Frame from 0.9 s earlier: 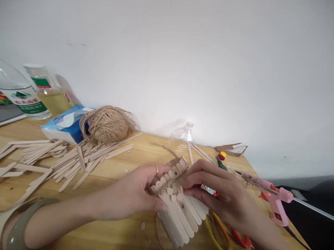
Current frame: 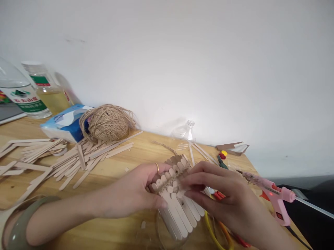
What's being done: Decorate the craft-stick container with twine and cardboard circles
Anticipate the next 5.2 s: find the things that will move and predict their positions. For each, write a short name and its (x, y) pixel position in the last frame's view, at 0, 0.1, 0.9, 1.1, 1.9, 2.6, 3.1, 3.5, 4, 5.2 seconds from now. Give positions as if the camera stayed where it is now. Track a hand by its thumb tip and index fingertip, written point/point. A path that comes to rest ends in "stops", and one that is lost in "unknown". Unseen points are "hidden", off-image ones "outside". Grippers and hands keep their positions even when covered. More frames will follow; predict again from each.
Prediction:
craft-stick container: (176, 197) (178, 190) (170, 178) (169, 180) (170, 180) (165, 190) (163, 196) (161, 199) stops
left hand: (171, 208)/(185, 183) (173, 201)/(182, 176) (171, 163)/(172, 171) (170, 169)/(170, 171) (172, 173)/(172, 178) (167, 160)/(166, 174) (168, 160)/(166, 184) (168, 162)/(164, 188) (166, 162)/(162, 185) (168, 164)/(168, 190)
right hand: (189, 184)/(183, 189) (197, 169)/(193, 168) (179, 159)/(176, 154) (177, 160)/(176, 155) (178, 159)/(177, 154) (180, 169)/(174, 164) (171, 179)/(164, 186) (170, 182)/(162, 192) (170, 181)/(163, 190) (173, 191)/(164, 199)

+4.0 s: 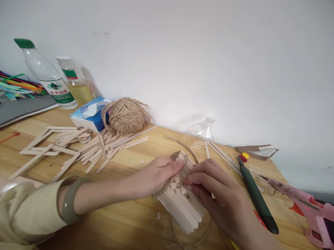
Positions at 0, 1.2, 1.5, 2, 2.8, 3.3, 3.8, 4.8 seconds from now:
craft-stick container: (181, 194) (182, 196) (186, 188) (186, 176) (190, 175) (190, 178) (185, 176) (147, 113)
left hand: (187, 159)/(181, 182) (190, 161)/(189, 188) (188, 156)/(183, 181) (186, 153)/(173, 175) (179, 151)/(178, 173) (184, 155)/(176, 179) (182, 151)/(177, 178) (125, 78)/(148, 98)
right hand: (191, 179)/(184, 187) (194, 190)/(186, 197) (201, 181)/(192, 186) (197, 182)/(189, 186) (211, 177)/(203, 175) (202, 179)/(192, 180) (198, 183)/(186, 180) (164, 186)/(152, 189)

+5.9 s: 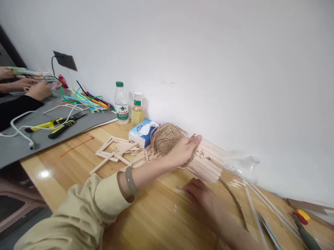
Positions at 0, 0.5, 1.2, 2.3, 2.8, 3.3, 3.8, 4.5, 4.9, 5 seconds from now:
craft-stick container: (206, 160) (222, 186) (226, 189) (235, 191) (235, 188) (233, 188) (230, 187) (228, 199) (227, 196) (224, 196)
wooden craft stick: (181, 188) (239, 194) (227, 193) (232, 196) (231, 194) (230, 193) (228, 192) (227, 196) (227, 196) (224, 196)
left hand: (204, 135)/(202, 152) (225, 161)/(218, 178) (224, 165)/(220, 180) (229, 188)/(230, 191) (221, 190)/(219, 189) (226, 193)/(225, 190) (223, 191)/(222, 187) (221, 203)/(227, 190) (217, 200)/(225, 191) (215, 198)/(224, 189)
right hand: (188, 192)/(184, 198) (258, 205)/(251, 203) (242, 200)/(233, 199) (249, 202)/(239, 203) (250, 202)/(239, 201) (248, 202)/(238, 202) (245, 200)/(235, 198) (249, 216)/(236, 203) (247, 217)/(235, 203) (246, 216)/(232, 202)

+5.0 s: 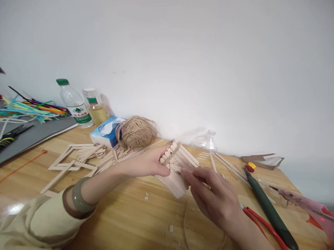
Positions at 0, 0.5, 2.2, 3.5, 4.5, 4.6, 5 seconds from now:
craft-stick container: (177, 168) (171, 157) stops
red and yellow scissors: (254, 219) (254, 219) (273, 228) (213, 201) (211, 203) stops
wooden craft stick: (177, 169) (198, 182) (198, 162) (194, 139) (208, 163) stops
left hand: (169, 173)/(178, 162) (167, 171)/(180, 157) (194, 180)/(189, 173) (183, 158)/(180, 155) (195, 172)/(194, 176) (195, 172)/(194, 176) (193, 173)/(192, 178)
right hand: (194, 179)/(183, 171) (214, 182)/(202, 182) (267, 240)/(275, 235) (200, 208)/(204, 204) (204, 215)/(203, 214) (202, 213)/(203, 214) (200, 214)/(203, 214)

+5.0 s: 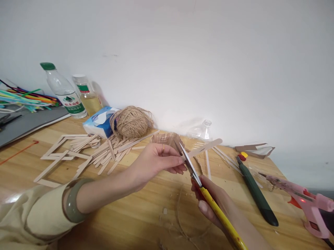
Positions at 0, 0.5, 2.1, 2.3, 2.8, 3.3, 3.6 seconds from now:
red and yellow scissors: (201, 187) (202, 191) (202, 194) (203, 195) (209, 209) (221, 226) (230, 205)
wooden craft stick: (202, 149) (204, 150) (207, 155) (208, 157) (213, 168) hidden hidden
left hand: (186, 159)/(186, 164) (187, 162)/(186, 164) (188, 168)/(187, 172) (188, 170)/(187, 174) (195, 182)/(193, 186) (203, 191)/(200, 197) (205, 193)/(201, 200)
right hand: (192, 197)/(196, 198) (196, 200)/(198, 205) (192, 207)/(184, 197) (196, 212)/(182, 198) (201, 223)/(191, 210) (213, 232)/outside (204, 206)/(210, 208)

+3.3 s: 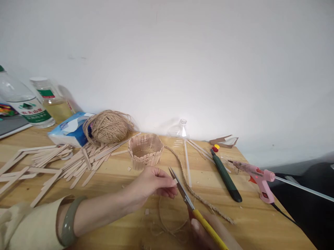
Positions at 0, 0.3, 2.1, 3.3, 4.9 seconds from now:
red and yellow scissors: (194, 210) (200, 190) (291, 188) (195, 190) (201, 189)
brown cardboard strip: (224, 142) (224, 142) (230, 126) (163, 175) (179, 185)
left hand: (177, 183)/(176, 188) (179, 184)/(176, 191) (232, 133)/(230, 128) (174, 160)/(169, 158) (176, 188)/(176, 176)
right hand: (187, 217)/(192, 237) (178, 196)/(185, 197) (271, 181)/(258, 185) (181, 201)/(178, 196) (194, 197)/(192, 201)

